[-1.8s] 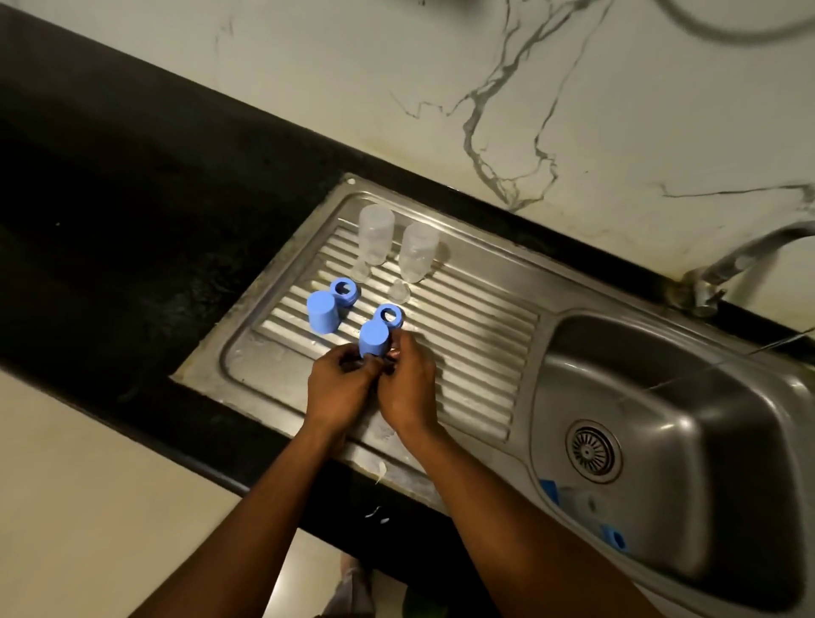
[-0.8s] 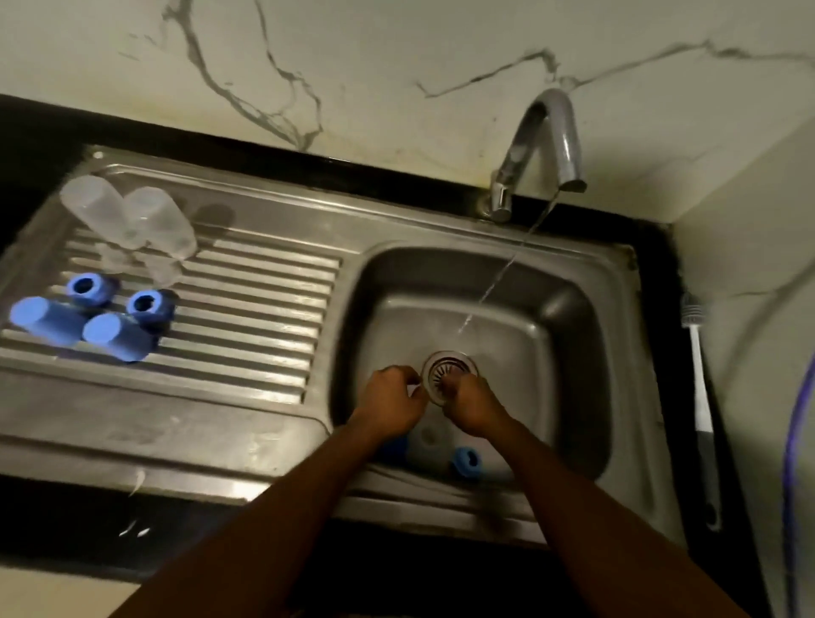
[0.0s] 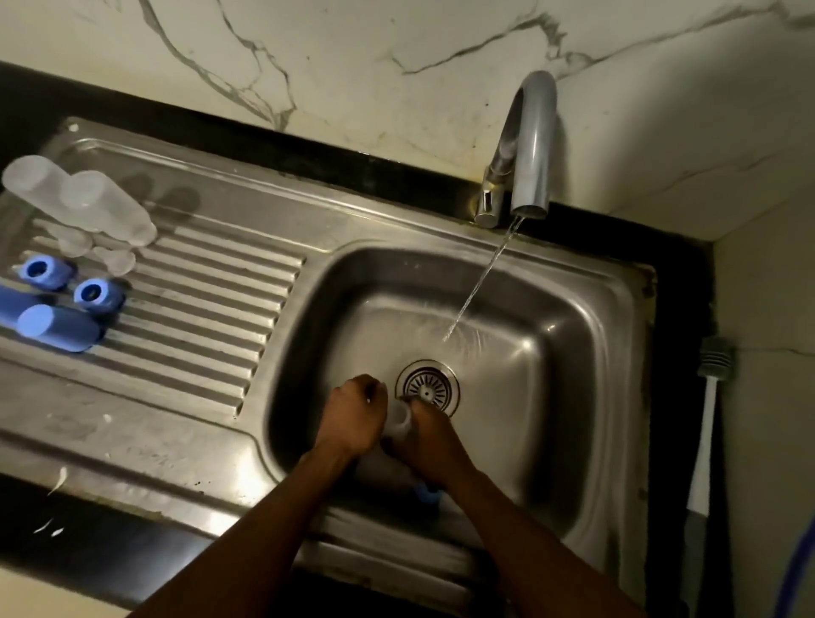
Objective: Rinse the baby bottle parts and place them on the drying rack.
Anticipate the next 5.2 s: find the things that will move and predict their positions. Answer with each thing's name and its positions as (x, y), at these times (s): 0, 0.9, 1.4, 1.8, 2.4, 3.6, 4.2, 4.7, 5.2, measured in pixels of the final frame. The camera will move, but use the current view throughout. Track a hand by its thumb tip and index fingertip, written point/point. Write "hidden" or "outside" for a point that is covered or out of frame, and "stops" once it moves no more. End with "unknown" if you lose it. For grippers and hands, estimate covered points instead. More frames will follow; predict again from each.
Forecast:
clear baby bottle with colorful print: (397, 419) (451, 322) (453, 330) (457, 328) (477, 305) (463, 290) (460, 323) (482, 317) (473, 331)
left hand: (377, 391)/(382, 398) (411, 354)/(412, 335) (416, 360)/(412, 339) (477, 337)/(453, 294) (471, 266)/(481, 281) (444, 292)/(456, 303) (455, 280)/(475, 303) (496, 297)/(493, 299) (496, 294)/(487, 298)
right hand: (385, 440)/(389, 419) (432, 332)/(454, 310) (427, 343)/(446, 326) (465, 311)/(443, 323) (475, 296)/(455, 302) (478, 282)/(457, 286) (474, 296)/(466, 304) (462, 315)/(477, 302) (442, 329)/(458, 311)

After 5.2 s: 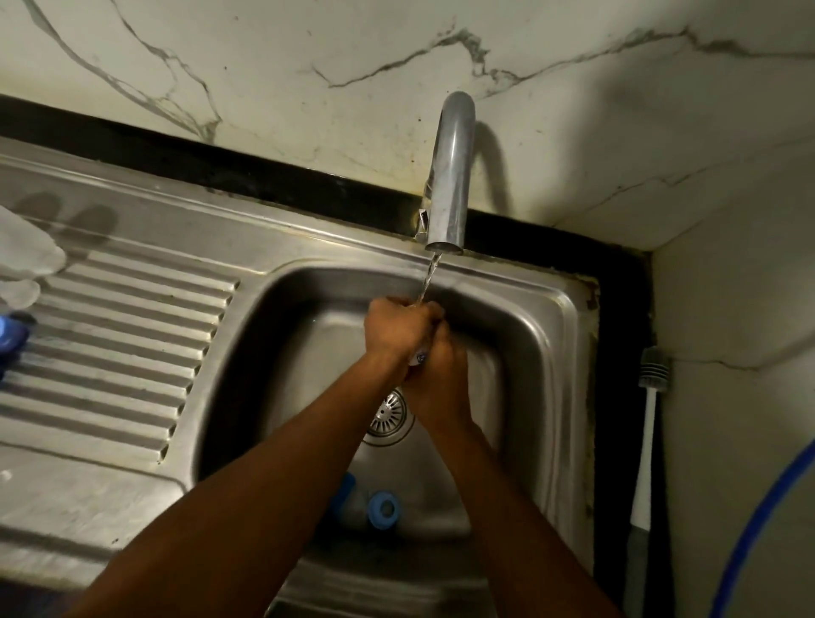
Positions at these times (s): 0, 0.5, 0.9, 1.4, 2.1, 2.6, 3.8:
clear baby bottle with colorful print: (419, 352) (413, 331) (418, 328) (393, 349) (403, 351) (403, 344) (380, 455)
left hand: (440, 313)/(432, 317) (388, 315)/(420, 332) (360, 308)/(383, 331) (344, 337)/(357, 354) (350, 348)/(360, 363) (363, 352)/(379, 360) (372, 408)/(375, 401)
right hand: (386, 352)/(405, 330) (383, 347)/(414, 305) (399, 338)/(425, 304) (386, 351)/(406, 317) (386, 353)/(407, 327) (382, 349)/(408, 330) (367, 408)/(359, 400)

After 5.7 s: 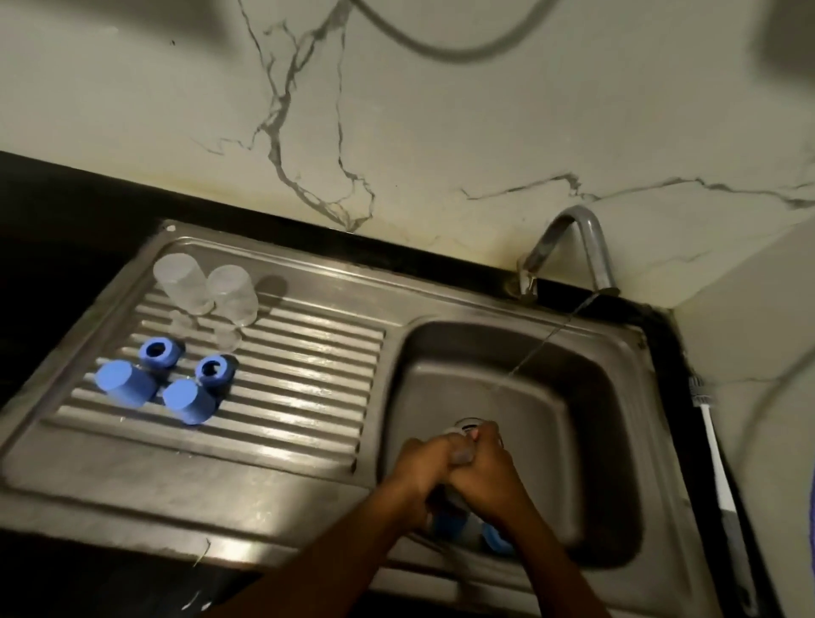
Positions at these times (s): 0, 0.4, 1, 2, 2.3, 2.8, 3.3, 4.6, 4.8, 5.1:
clear baby bottle with colorful print: hidden (322, 329) (283, 303) (289, 310) stops
clear bottle nipple: (479, 532) (479, 532) (479, 532) (479, 532) (479, 532) (496, 444) (511, 364) (549, 339) (535, 334) (538, 342)

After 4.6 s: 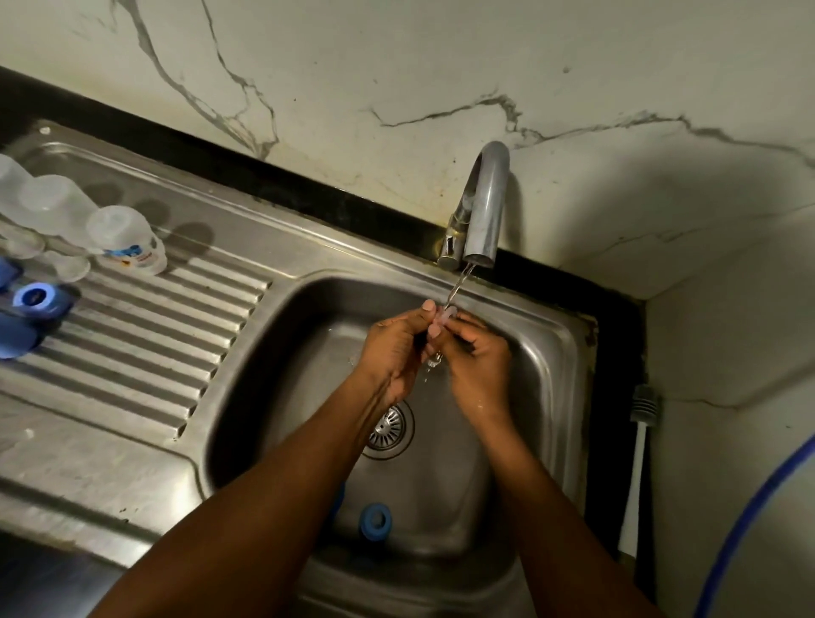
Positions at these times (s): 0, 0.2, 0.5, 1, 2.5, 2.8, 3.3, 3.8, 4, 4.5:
clear bottle nipple: (444, 315) (432, 306) (431, 318) (432, 317) (435, 312) (435, 320) (436, 315) (431, 314) (437, 327) (428, 343)
left hand: (436, 310)/(445, 308) (426, 296)/(434, 307) (423, 316)/(437, 305) (420, 306)/(433, 321) (424, 305)/(445, 307) (425, 320)/(433, 320) (426, 317)/(425, 310) (415, 302)/(427, 306) (434, 320)/(439, 334) (426, 424)/(424, 436)
right hand: (432, 328)/(435, 306) (424, 322)/(421, 310) (433, 305)/(431, 312) (434, 311)/(431, 309) (435, 320)/(431, 308) (447, 310)/(445, 312) (435, 320)/(430, 314) (427, 319)/(426, 312) (421, 332)/(417, 334) (409, 443)/(403, 442)

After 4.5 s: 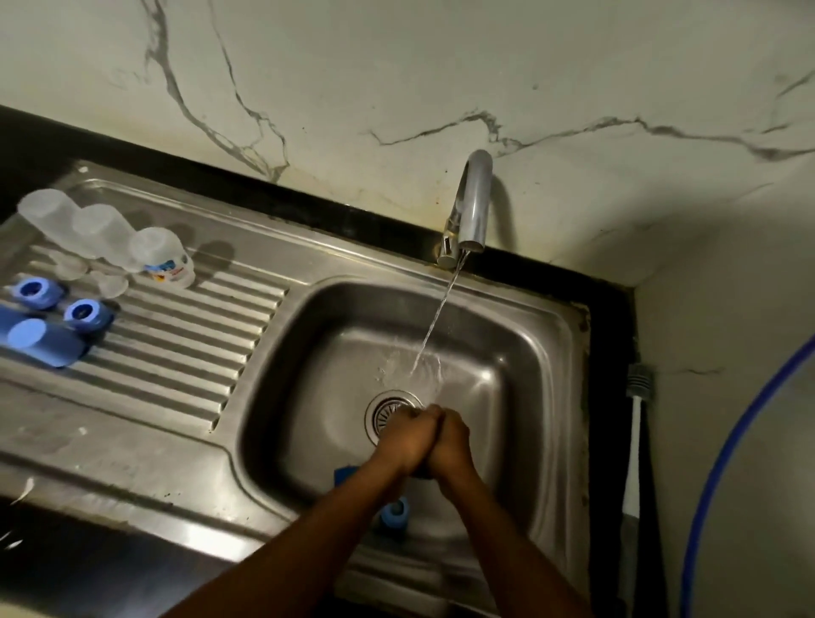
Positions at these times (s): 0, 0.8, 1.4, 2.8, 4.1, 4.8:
clear bottle nipple: (433, 327) (415, 353) (177, 335) (161, 300) stops
blue screw ring: (395, 512) (395, 512) (395, 512) (395, 512) (434, 334) (432, 336)
left hand: (436, 407)/(435, 420) (401, 373)/(410, 342) (161, 336)/(176, 341) (357, 452)/(366, 445) (423, 324)/(436, 320) (424, 329)/(427, 343)
right hand: (421, 429)/(416, 429) (408, 354)/(399, 337) (159, 337)/(166, 329) (398, 506)/(415, 489) (434, 344)/(431, 337) (445, 319)/(435, 325)

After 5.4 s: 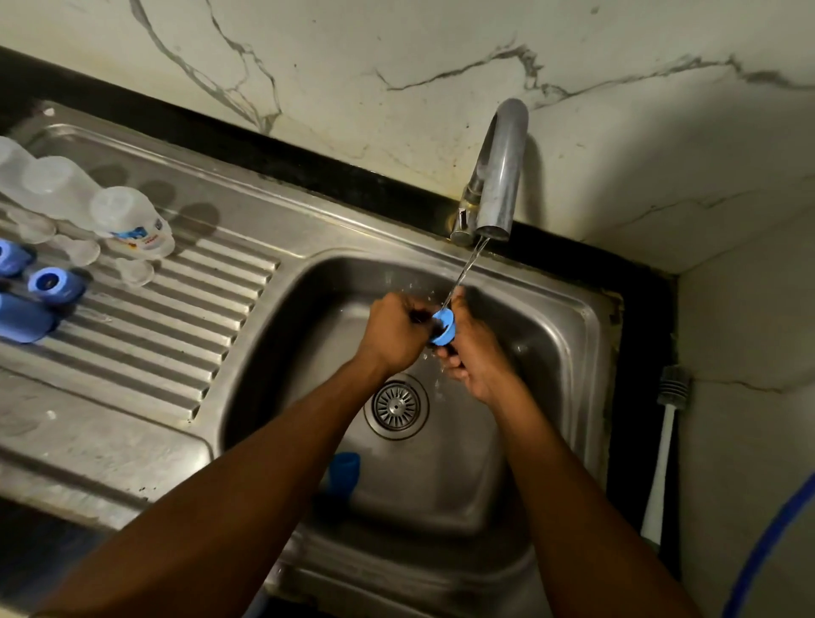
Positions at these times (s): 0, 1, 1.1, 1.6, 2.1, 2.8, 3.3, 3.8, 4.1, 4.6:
blue screw ring: (442, 326) (449, 322) (452, 329) (444, 327) (448, 330) (420, 313) (434, 309) (428, 443) (459, 346) (398, 357)
left hand: (436, 323)/(443, 317) (449, 314)/(425, 327) (449, 321)/(444, 313) (442, 325)/(445, 320) (436, 307)/(430, 346) (405, 302)/(412, 307) (431, 290)/(440, 294) (428, 448)/(394, 431) (502, 383)/(486, 325) (384, 391)/(382, 327)
right hand: (462, 288)/(427, 329) (464, 290)/(439, 322) (464, 294)/(439, 341) (467, 279)/(429, 331) (451, 311)/(433, 315) (419, 299)/(405, 304) (429, 328)/(422, 291) (414, 464)/(425, 455) (471, 344)/(457, 316) (402, 375)/(402, 328)

